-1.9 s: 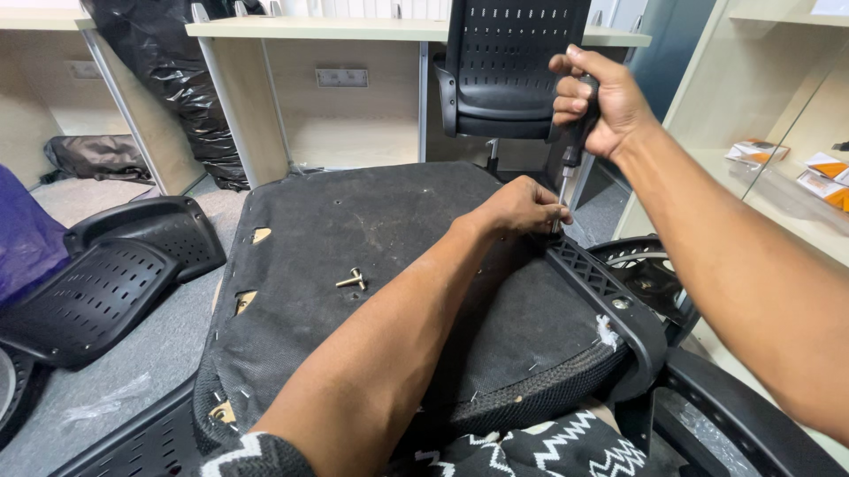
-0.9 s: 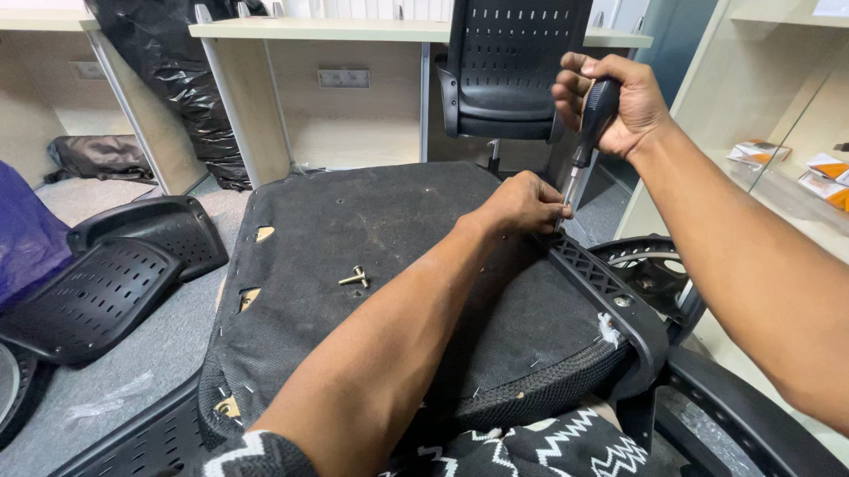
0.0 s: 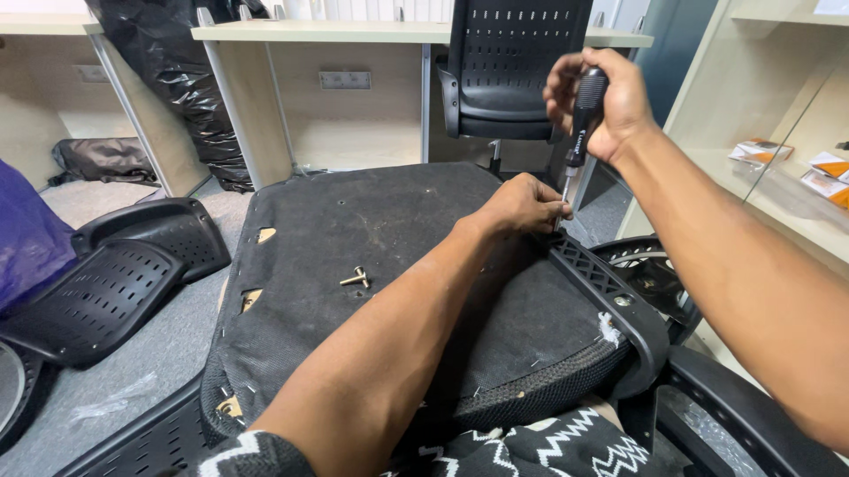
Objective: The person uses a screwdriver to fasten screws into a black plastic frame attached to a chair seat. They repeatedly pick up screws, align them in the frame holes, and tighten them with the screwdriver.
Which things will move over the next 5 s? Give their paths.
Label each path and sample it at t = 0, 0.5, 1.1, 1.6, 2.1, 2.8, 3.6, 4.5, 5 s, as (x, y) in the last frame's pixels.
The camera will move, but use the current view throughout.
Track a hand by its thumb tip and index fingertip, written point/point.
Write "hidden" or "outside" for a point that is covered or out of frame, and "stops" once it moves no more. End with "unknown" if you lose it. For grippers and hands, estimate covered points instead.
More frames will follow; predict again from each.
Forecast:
right hand: (592, 52)/(567, 68) (604, 52)/(585, 70) (562, 50)/(555, 62) (567, 55)/(553, 78) (583, 51)/(583, 85) (588, 62)/(581, 68) (606, 51)/(583, 71) (581, 45)/(568, 75) (608, 37)/(590, 55)

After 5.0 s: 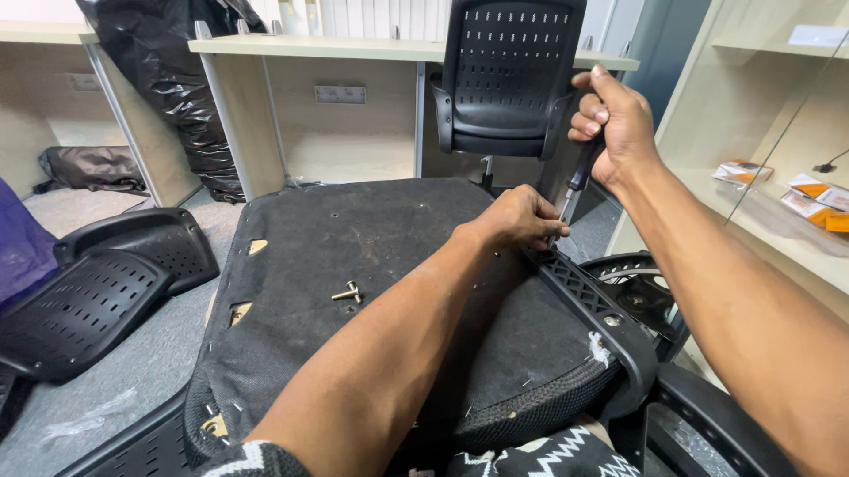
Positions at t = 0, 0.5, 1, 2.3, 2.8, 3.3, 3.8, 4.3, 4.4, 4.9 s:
black-handled screwdriver: (584, 166) (577, 186) (570, 193) (565, 187) (573, 167) (581, 177) (580, 184) (604, 193) (603, 197) (613, 222)
left hand: (566, 231)/(563, 235) (568, 233)/(564, 240) (567, 233)/(568, 240) (567, 226)/(564, 229) (570, 224)/(569, 228) (572, 231)/(575, 236) (569, 233)/(577, 236) (567, 243)/(573, 241) stops
right hand: (598, 67)/(580, 83) (604, 61)/(589, 104) (596, 86)/(591, 102) (589, 68)/(577, 104) (589, 79)/(576, 109) (605, 92)/(603, 110) (606, 99)/(609, 113) (606, 138)/(624, 159) (603, 144)/(623, 173) (603, 200)/(640, 228)

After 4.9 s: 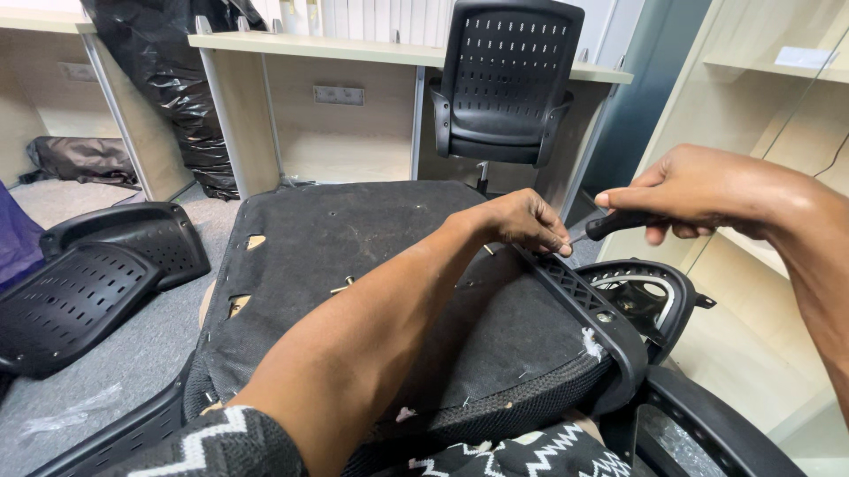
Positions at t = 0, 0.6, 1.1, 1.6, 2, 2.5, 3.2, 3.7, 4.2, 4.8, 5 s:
black-handled screwdriver: (610, 224) (575, 229) (607, 204) (531, 212) (507, 233) (539, 222) (564, 210) stops
silver screw: hidden hidden hidden hidden hidden (457, 240) (495, 207) (501, 212) (507, 216) stops
left hand: (566, 252)/(565, 249) (550, 253)/(556, 248) (518, 232)/(538, 209) (413, 239)/(420, 232) (405, 295)/(406, 290) (461, 252)/(469, 244) (488, 205)/(493, 198) (500, 208)/(508, 202) (501, 212)/(510, 207) (492, 212)/(504, 211) (493, 211)/(503, 209)
right hand: (600, 203)/(636, 230) (563, 193)/(620, 235) (605, 169)/(658, 210) (557, 187)/(544, 209) (541, 216)/(520, 230) (582, 213)/(557, 227) (606, 207)/(595, 225) (608, 208)/(596, 226) (605, 208)/(593, 224) (605, 206)/(586, 223) (601, 207)/(580, 222)

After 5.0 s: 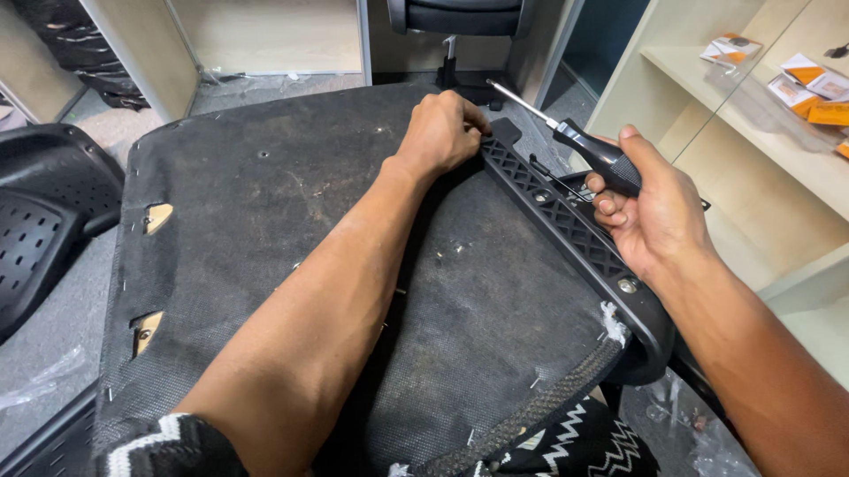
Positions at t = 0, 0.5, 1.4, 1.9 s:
black-handled screwdriver: (573, 135) (563, 104) (547, 96) (567, 59)
silver screw: (486, 138) (483, 132) (481, 130) (482, 119)
left hand: (471, 128)/(484, 124) (464, 125)/(480, 119) (462, 126)/(475, 121) (476, 116)/(471, 81)
right hand: (630, 129)/(594, 149) (622, 93)/(585, 114) (599, 79)/(567, 105) (588, 22)/(596, 35)

